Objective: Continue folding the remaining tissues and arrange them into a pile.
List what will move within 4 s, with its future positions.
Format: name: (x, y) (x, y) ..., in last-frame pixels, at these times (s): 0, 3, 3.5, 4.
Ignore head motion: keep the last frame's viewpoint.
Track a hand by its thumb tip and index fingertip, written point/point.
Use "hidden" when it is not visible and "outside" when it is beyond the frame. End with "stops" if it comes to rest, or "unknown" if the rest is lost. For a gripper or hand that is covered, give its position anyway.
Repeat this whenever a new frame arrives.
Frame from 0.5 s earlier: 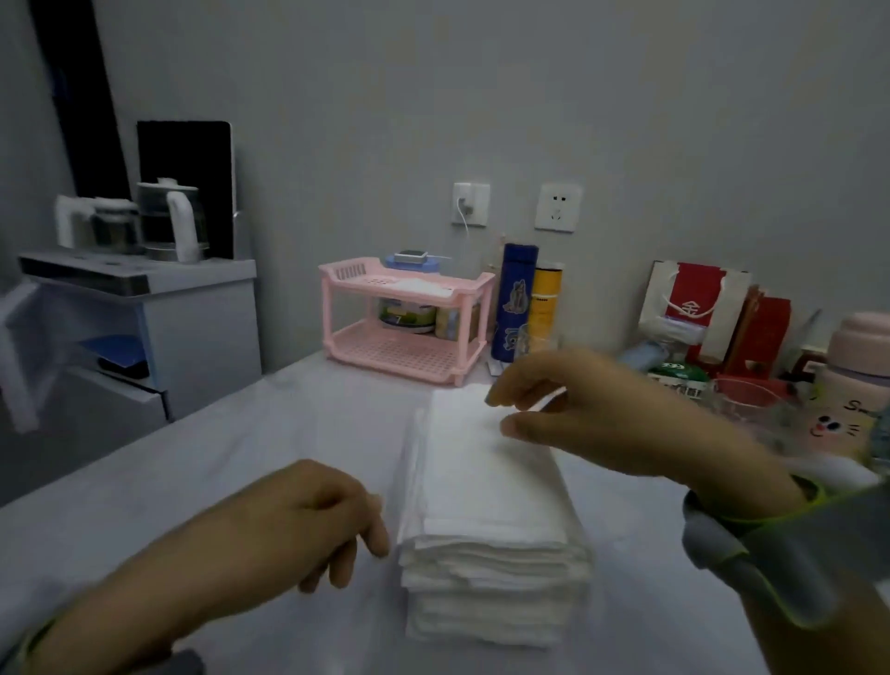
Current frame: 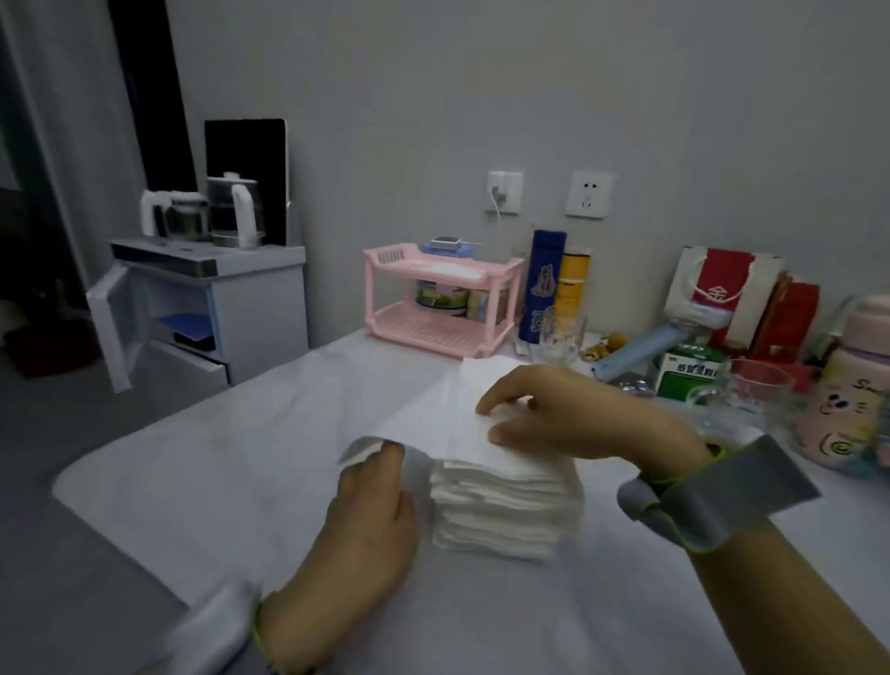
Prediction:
white tissue: (452, 270) hidden (490, 375) (483, 369)

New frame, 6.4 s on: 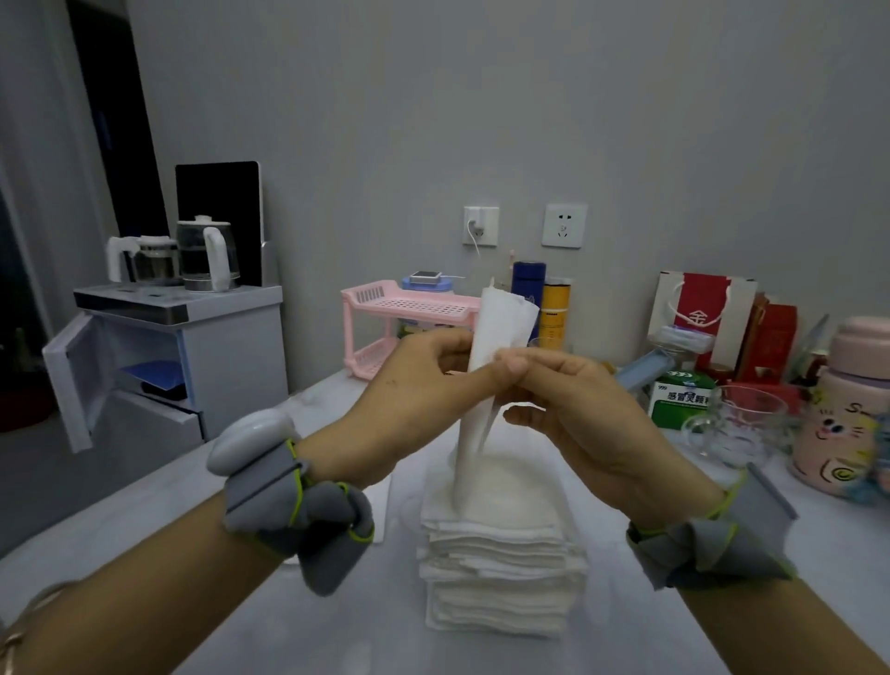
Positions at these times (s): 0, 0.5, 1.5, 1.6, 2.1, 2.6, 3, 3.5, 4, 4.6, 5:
white tissue: (489, 383) (493, 396) (442, 468) (441, 468) (443, 466) (435, 469) (429, 484) (429, 484) (429, 484) hidden hidden
white tissue: (321, 550) (321, 550) (321, 550) (321, 550) (321, 550) (321, 550) (325, 513) (337, 484) (340, 363) (526, 358) (514, 377)
left hand: (530, 347)/(526, 337) (495, 362)/(526, 361) (404, 443)/(393, 444) (402, 447)/(390, 448) (399, 442)/(391, 444) (396, 441)/(391, 445) (330, 472)/(322, 474) (341, 490)/(323, 488) (312, 339)/(330, 348) (477, 337)/(496, 349) (469, 347)/(490, 357)
right hand: (500, 349)/(476, 362) (491, 343)/(499, 362) (545, 410)/(524, 449) (550, 413)/(530, 457) (557, 446)/(551, 446) (538, 350)/(508, 356) (486, 379)/(473, 387) (474, 393)/(463, 407) (487, 376)/(474, 380) (517, 354)/(503, 352) (543, 346)/(524, 360)

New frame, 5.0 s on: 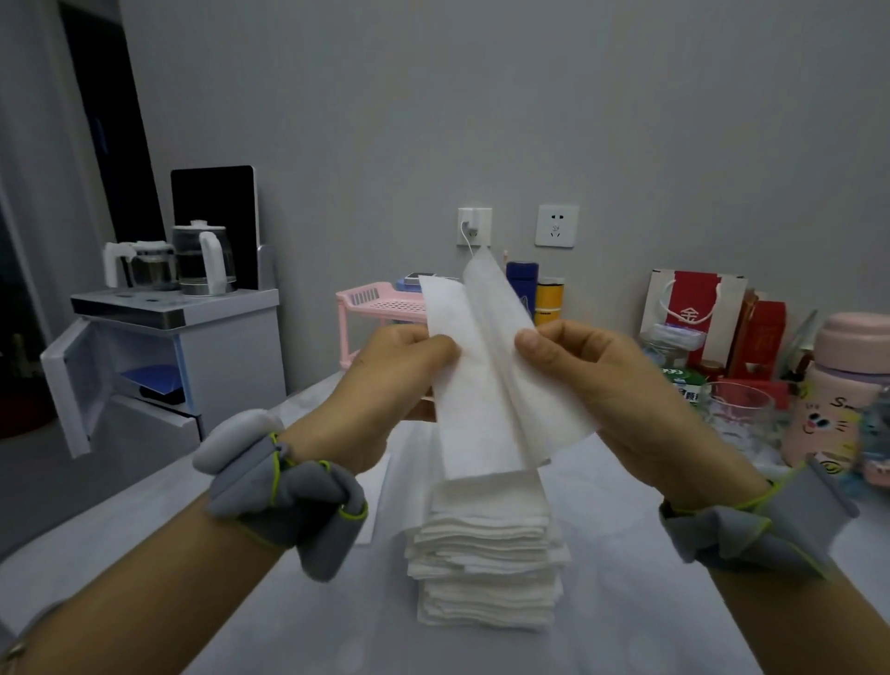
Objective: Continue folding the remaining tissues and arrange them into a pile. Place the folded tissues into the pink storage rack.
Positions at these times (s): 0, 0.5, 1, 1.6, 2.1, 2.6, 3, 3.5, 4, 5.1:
white tissue: (498, 376) (530, 456) (475, 461) (475, 461) hidden hidden hidden hidden hidden hidden
white tissue: (371, 498) (371, 498) (371, 498) (371, 498) (371, 498) (362, 491) (363, 467) (467, 350) (488, 372) (487, 456)
left hand: (458, 347)/(477, 356) (473, 417)/(456, 406) (372, 462)/(375, 556) (377, 537)/(374, 553) (416, 411)/(459, 433) (387, 483)/(362, 471) (354, 473)/(346, 477) (417, 347)/(439, 348) (504, 346)/(516, 358) (473, 449)/(493, 420)
right hand: (526, 345)/(510, 359) (577, 426)/(585, 382) (524, 411)/(511, 387) (463, 479)/(447, 467) (537, 361)/(521, 368) (465, 440)/(439, 443) (503, 374)/(492, 379) (491, 360)/(471, 367) (507, 353)/(482, 373) (535, 395)/(520, 427)

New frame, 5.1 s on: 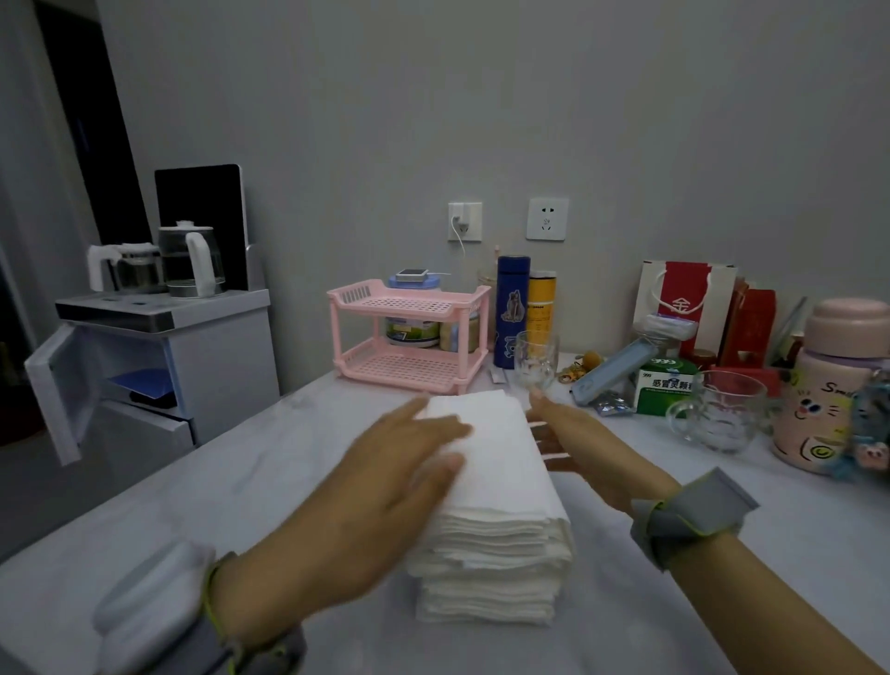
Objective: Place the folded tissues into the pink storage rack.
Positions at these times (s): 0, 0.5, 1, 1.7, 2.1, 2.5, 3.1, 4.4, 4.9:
stack of white tissues: (489, 529) (489, 529) (489, 529) (489, 529) (489, 529) (489, 529) (480, 525) (452, 440) (374, 337)
white tissue: (480, 452) (480, 448) (460, 462) (438, 478) (473, 440) (475, 453) hidden hidden hidden
left hand: (465, 445)/(485, 415) (503, 515)/(530, 457) (513, 490)/(535, 498) (362, 505)/(377, 531) (432, 471)/(459, 426) (391, 413)/(402, 402) (465, 414)/(502, 474) (451, 399)/(471, 422) (396, 318)/(421, 347)
right hand: (528, 390)/(513, 422) (562, 401)/(550, 415) (489, 355)/(476, 408) (447, 477)/(428, 452) (510, 380)/(502, 383) (489, 389)/(517, 353) (509, 418)/(470, 462) (489, 406)/(542, 433) (436, 325)/(432, 355)

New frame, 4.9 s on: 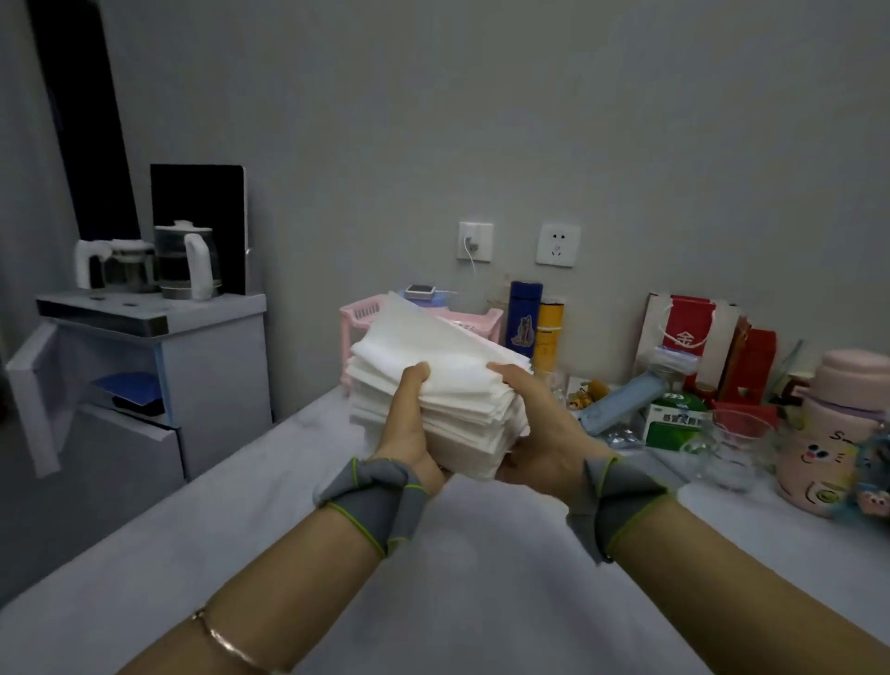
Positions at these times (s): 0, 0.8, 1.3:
stack of white tissues: (438, 390) (414, 294) (425, 294)
left hand: (443, 360)/(459, 386) (394, 265)/(401, 268) (407, 253)/(387, 266)
right hand: (481, 369)/(469, 394) (447, 275)/(431, 289) (471, 251)/(491, 259)

